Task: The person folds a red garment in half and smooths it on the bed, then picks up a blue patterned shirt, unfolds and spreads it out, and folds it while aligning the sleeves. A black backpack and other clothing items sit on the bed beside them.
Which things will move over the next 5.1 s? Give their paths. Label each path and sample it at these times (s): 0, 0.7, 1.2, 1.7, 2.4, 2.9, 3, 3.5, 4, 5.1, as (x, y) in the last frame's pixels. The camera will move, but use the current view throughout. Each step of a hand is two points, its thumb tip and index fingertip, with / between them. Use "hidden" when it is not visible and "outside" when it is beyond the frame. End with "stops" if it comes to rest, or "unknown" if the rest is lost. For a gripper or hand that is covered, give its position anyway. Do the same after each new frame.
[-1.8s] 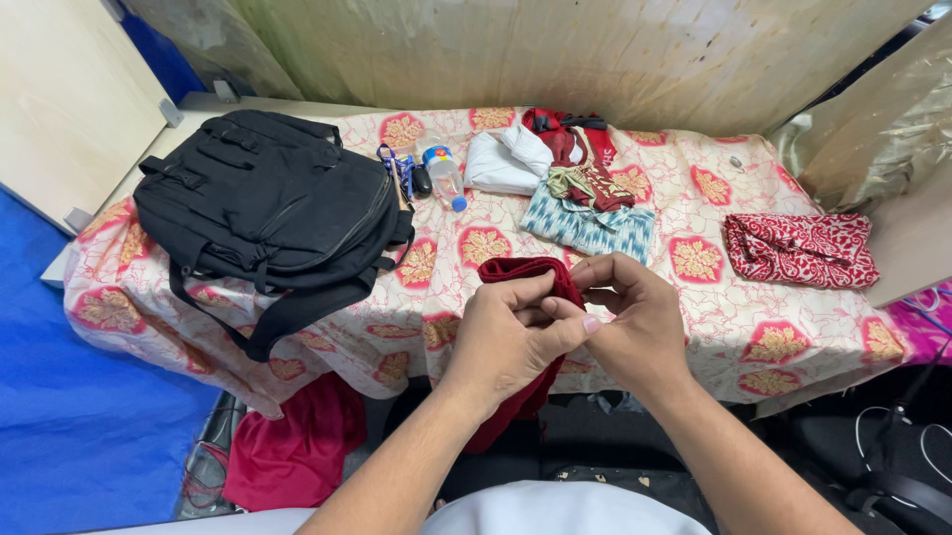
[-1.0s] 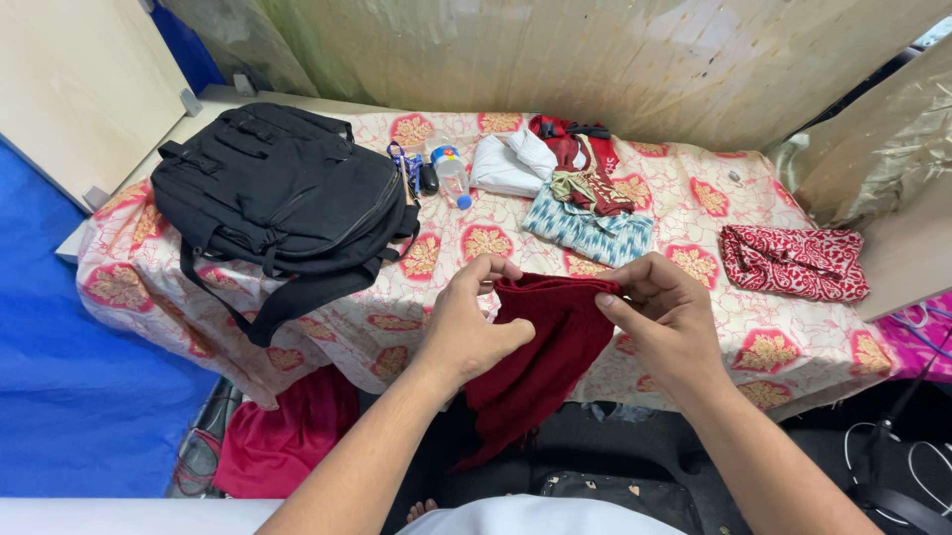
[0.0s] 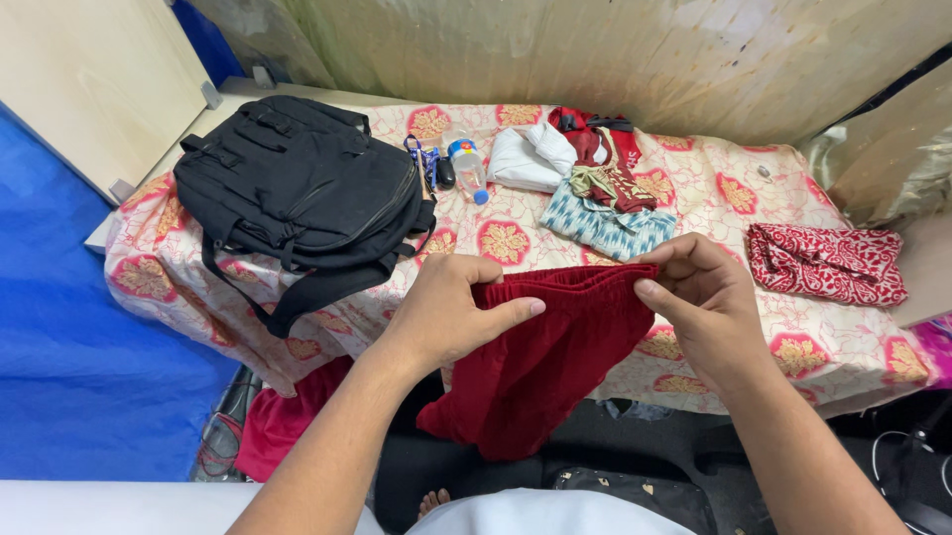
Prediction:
plain dark red garment: (535, 357) (522, 351) (535, 349) (520, 357) (516, 320) (548, 288) (549, 279) (532, 298) (529, 311) (601, 281)
left hand: (534, 308)/(481, 307) (534, 309)/(460, 291) (497, 290)/(440, 295) (499, 295)/(435, 294) (512, 253)/(513, 211) (517, 209)/(505, 198) (521, 204)/(504, 195) (556, 215)/(546, 208) (539, 244)/(539, 217) (446, 278)/(444, 280)
right hand: (639, 286)/(646, 262) (611, 299)/(609, 281) (623, 300)/(634, 291) (590, 320)/(599, 309) (619, 251)/(622, 223) (638, 207)/(643, 203) (643, 203)/(648, 204) (594, 250)/(603, 208) (576, 234)/(578, 216) (684, 171)/(663, 154)

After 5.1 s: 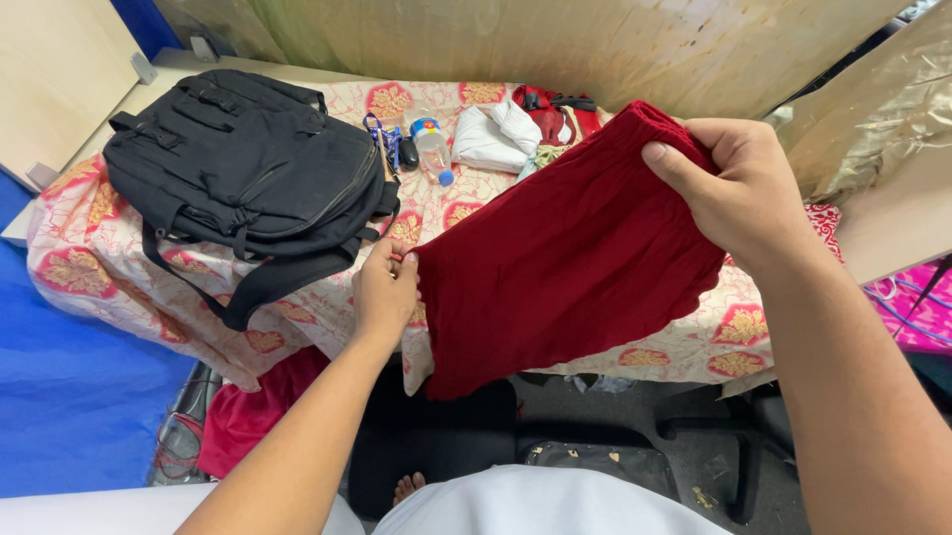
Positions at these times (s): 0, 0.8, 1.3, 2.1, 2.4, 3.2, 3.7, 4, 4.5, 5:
plain dark red garment: (568, 260) (579, 270) (577, 270) (578, 262) (572, 269) (569, 245) (561, 255) (553, 259) (482, 310) (465, 312)
left hand: (412, 262)/(410, 264) (413, 308)/(400, 290) (383, 283)/(397, 283) (417, 306)/(406, 273) (421, 292)/(395, 302) (475, 332)/(485, 312) (483, 329)/(471, 302) (484, 300)/(488, 292) (403, 253)/(413, 227) (424, 248)/(417, 221)
right hand: (648, 148)/(627, 131) (694, 147)/(677, 153) (703, 144)/(683, 144) (709, 150)/(695, 150) (693, 151)/(678, 151) (607, 122)/(600, 140) (585, 165)/(599, 140) (581, 173)/(579, 141) (596, 361)/(561, 340) (535, 392)/(517, 370)

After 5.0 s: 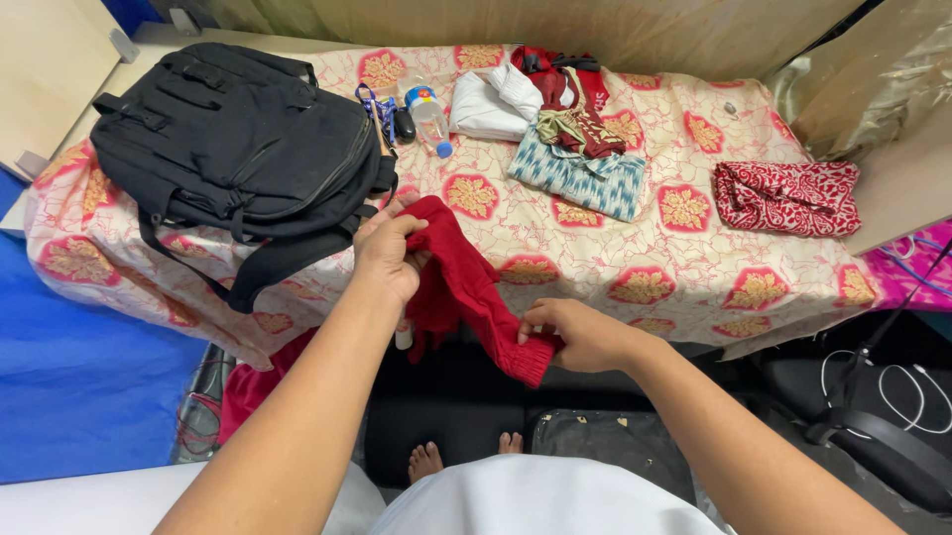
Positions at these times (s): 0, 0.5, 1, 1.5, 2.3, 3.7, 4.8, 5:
plain dark red garment: (469, 287) (478, 272) (494, 305) (504, 308) (513, 364) (537, 265) stops
left hand: (424, 223)/(416, 195) (465, 242)/(484, 187) (432, 255)/(455, 213) (456, 275)/(453, 252) (441, 313)/(441, 320) (446, 226)/(451, 198) (465, 227)/(425, 203) (452, 254)/(439, 210)
right hand: (541, 364)/(523, 343) (530, 276)/(517, 291) (554, 252)/(540, 250) (600, 284)/(584, 279) (566, 311)/(566, 330) (650, 241)/(654, 236) (658, 183)/(653, 197) (662, 175)/(657, 193)

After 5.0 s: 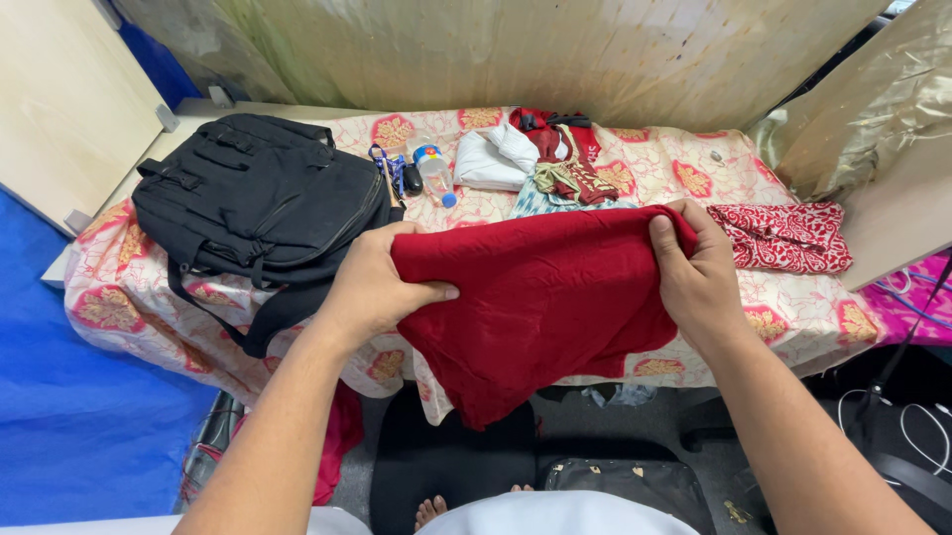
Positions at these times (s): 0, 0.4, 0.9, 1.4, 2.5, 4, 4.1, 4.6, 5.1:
plain dark red garment: (533, 302) (520, 311) (524, 295) (514, 282) (516, 276) (528, 256) (526, 252) (520, 237) (522, 243)
left hand: (457, 295)/(444, 255) (429, 266)/(424, 254) (430, 307)/(428, 270) (428, 255)/(429, 237) (448, 248)/(458, 236) (438, 230)/(451, 232) (439, 229)/(453, 224) (454, 224)/(455, 216) (442, 230)/(445, 219)
right hand: (650, 219)/(647, 235) (608, 290)/(611, 261) (613, 237)/(605, 222) (603, 279)/(602, 248) (609, 263)/(605, 231) (629, 239)/(627, 231) (628, 234)/(623, 231) (641, 230)/(640, 246) (633, 238)/(633, 237)

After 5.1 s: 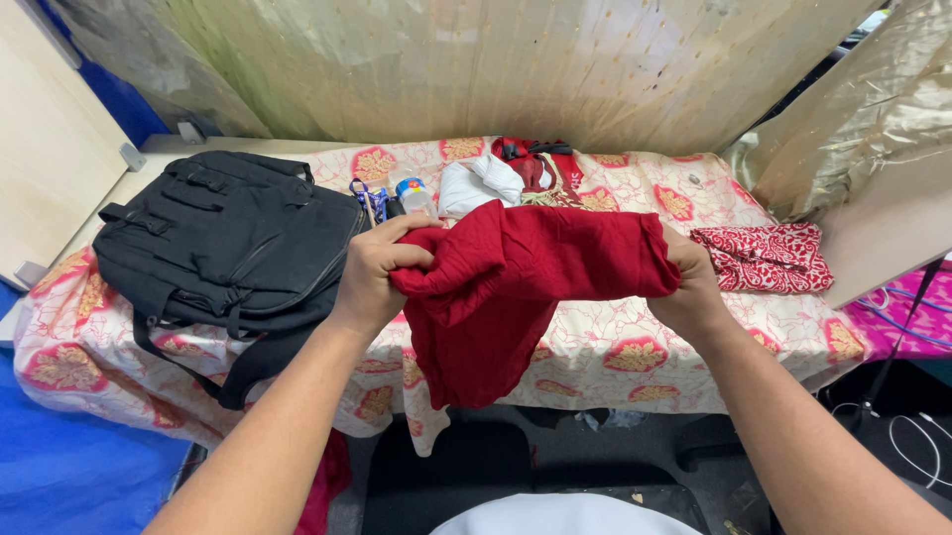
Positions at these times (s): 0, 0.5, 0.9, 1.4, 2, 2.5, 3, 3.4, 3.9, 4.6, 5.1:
plain dark red garment: (513, 279) (506, 281) (510, 281) (512, 283) (514, 283) (499, 285) (497, 288) (499, 295) (513, 299) (495, 310) (512, 265)
left hand: (431, 270)/(433, 259) (418, 262)/(427, 246) (419, 250)/(433, 241) (415, 258)/(422, 249) (414, 257)/(423, 239) (419, 258)/(437, 256) (405, 257)/(448, 217) (400, 298)/(455, 244) (435, 250)/(436, 230) (438, 308)/(445, 281) (451, 219)/(456, 199)
right hand: (624, 269)/(625, 268) (606, 290)/(604, 287) (625, 276)/(623, 269) (627, 294)/(625, 284) (635, 296)/(635, 291) (662, 264)/(623, 247) (630, 259)/(637, 236) (604, 283)/(603, 248) (624, 250)/(626, 260) (595, 281)/(595, 265) (591, 228)/(585, 209)

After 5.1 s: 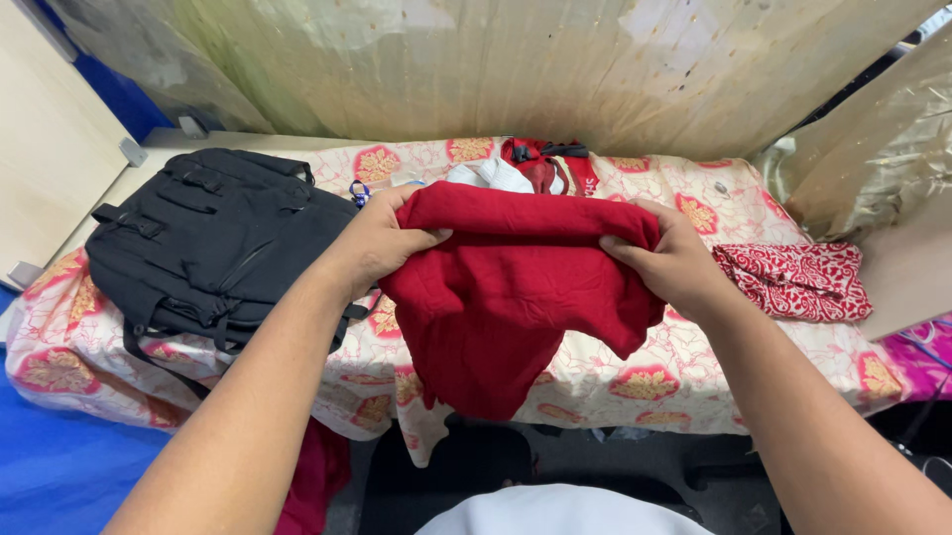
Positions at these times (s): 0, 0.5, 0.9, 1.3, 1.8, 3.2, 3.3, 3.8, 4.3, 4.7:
plain dark red garment: (513, 282) (485, 269) (489, 313) (484, 350) (488, 357) (490, 364) (491, 368) (493, 380) (499, 373) (506, 345)
left hand: (449, 232)/(456, 210) (422, 217)/(419, 200) (429, 274)/(420, 260) (432, 380)/(425, 360) (453, 345)/(445, 305) (466, 336)/(451, 286) (475, 348)/(459, 299) (489, 369)/(472, 343) (493, 346)/(499, 329) (512, 311)/(534, 290)
right hand: (601, 245)/(596, 224) (579, 220)/(581, 204) (579, 276)/(575, 262) (567, 372)/(570, 358) (549, 406)/(547, 369) (546, 386)/(549, 367) (546, 387)/(550, 367) (545, 386)/(549, 367) (549, 372)/(555, 355) (570, 308)/(593, 277)

